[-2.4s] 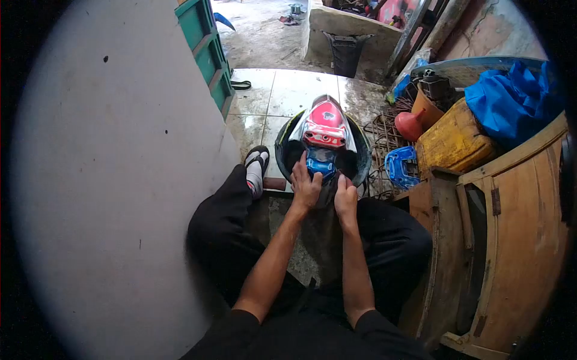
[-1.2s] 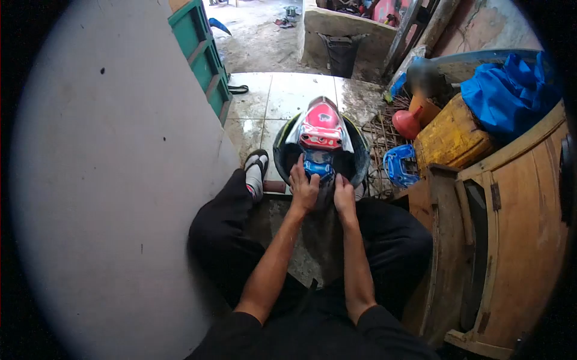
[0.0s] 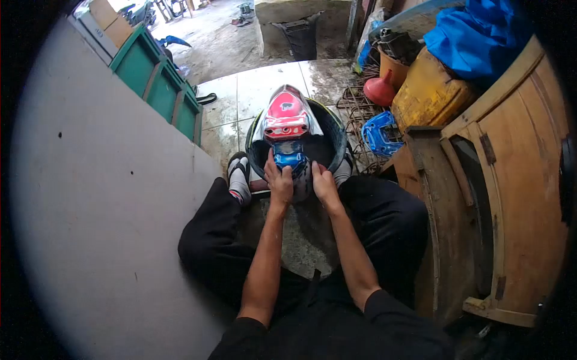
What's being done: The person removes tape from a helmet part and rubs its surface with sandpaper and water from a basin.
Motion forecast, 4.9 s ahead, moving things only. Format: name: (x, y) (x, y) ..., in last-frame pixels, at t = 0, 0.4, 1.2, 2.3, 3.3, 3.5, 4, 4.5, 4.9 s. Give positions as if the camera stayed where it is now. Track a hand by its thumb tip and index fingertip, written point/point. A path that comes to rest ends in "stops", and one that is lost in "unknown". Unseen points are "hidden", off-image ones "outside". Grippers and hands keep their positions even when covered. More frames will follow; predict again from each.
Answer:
small piece of brown sandpaper: (321, 167) (313, 174) (318, 165) (310, 175) (302, 198) (308, 174) (310, 175) (307, 187) (306, 194)
right hand: (317, 163)/(314, 167) (310, 170)/(308, 172) (315, 156)/(309, 160) (306, 183)/(310, 173) (292, 213)/(295, 196) (296, 191)/(303, 173) (301, 194)/(307, 176) (300, 203)/(303, 186) (296, 209)/(301, 192)

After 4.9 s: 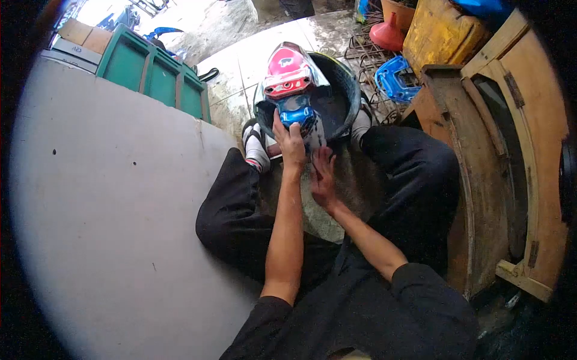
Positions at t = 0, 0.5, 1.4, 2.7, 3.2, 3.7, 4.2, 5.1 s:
small piece of brown sandpaper: (322, 150) (323, 150) (333, 140) (331, 147) (322, 144) (327, 138) (330, 133) (327, 133)
right hand: (313, 168)/(315, 149) (315, 168)/(317, 149) (322, 155)/(325, 137) (319, 162)/(321, 143) (318, 162)/(316, 144) (322, 156)/(322, 137) (324, 148)/(325, 130) (321, 150)/(323, 131)

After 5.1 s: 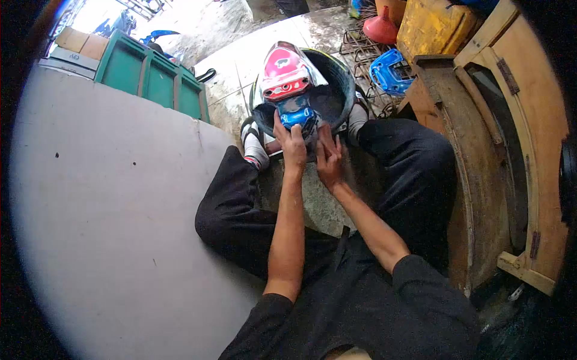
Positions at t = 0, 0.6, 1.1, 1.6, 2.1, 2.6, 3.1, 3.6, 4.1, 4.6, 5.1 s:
small piece of brown sandpaper: (324, 129) (326, 128) (325, 121) (326, 122) (328, 132) (322, 139) (330, 142) (332, 142) (333, 140) (327, 141) (323, 144)
right hand: (318, 146)/(320, 128) (317, 146)/(316, 129) (318, 136)/(319, 118) (320, 137)/(320, 120) (321, 148)/(322, 131) (322, 155)/(320, 137) (321, 159)/(323, 141) (327, 155)/(327, 139) (326, 155)/(326, 139) (325, 156)/(326, 140) (322, 159)/(322, 142)

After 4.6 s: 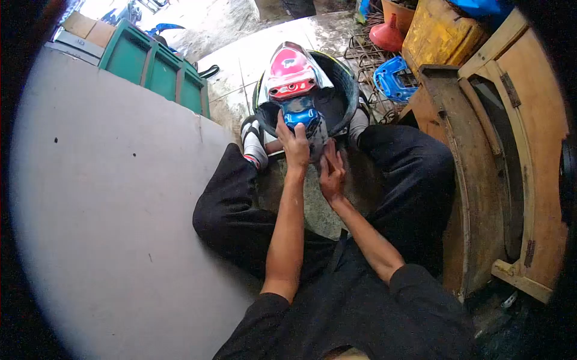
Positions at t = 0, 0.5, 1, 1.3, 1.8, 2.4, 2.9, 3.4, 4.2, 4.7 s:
small piece of brown sandpaper: (329, 144) (325, 146) (334, 144) (331, 147) (322, 150) (317, 157) (319, 157) (326, 153) (321, 153) (320, 159)
right hand: (326, 158)/(328, 142) (323, 161)/(324, 144) (328, 157)/(330, 142) (328, 160)/(329, 145) (322, 162)/(321, 146) (318, 173)/(311, 158) (321, 176)/(315, 157) (324, 169)/(319, 153) (322, 168)/(318, 151) (321, 178)/(314, 159)

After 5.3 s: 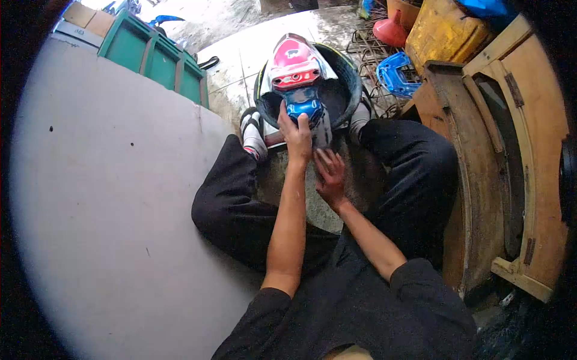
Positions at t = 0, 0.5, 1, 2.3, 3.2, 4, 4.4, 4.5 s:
small piece of brown sandpaper: (321, 155) (318, 159) (318, 160) (337, 144) (330, 147) (322, 130) (329, 130) (327, 117)
right hand: (323, 171)/(318, 153) (317, 174)/(313, 156) (317, 171)/(310, 159) (331, 161)/(333, 143) (327, 164)/(325, 144) (319, 149)/(318, 131) (323, 147)/(325, 128) (323, 139)/(324, 117)

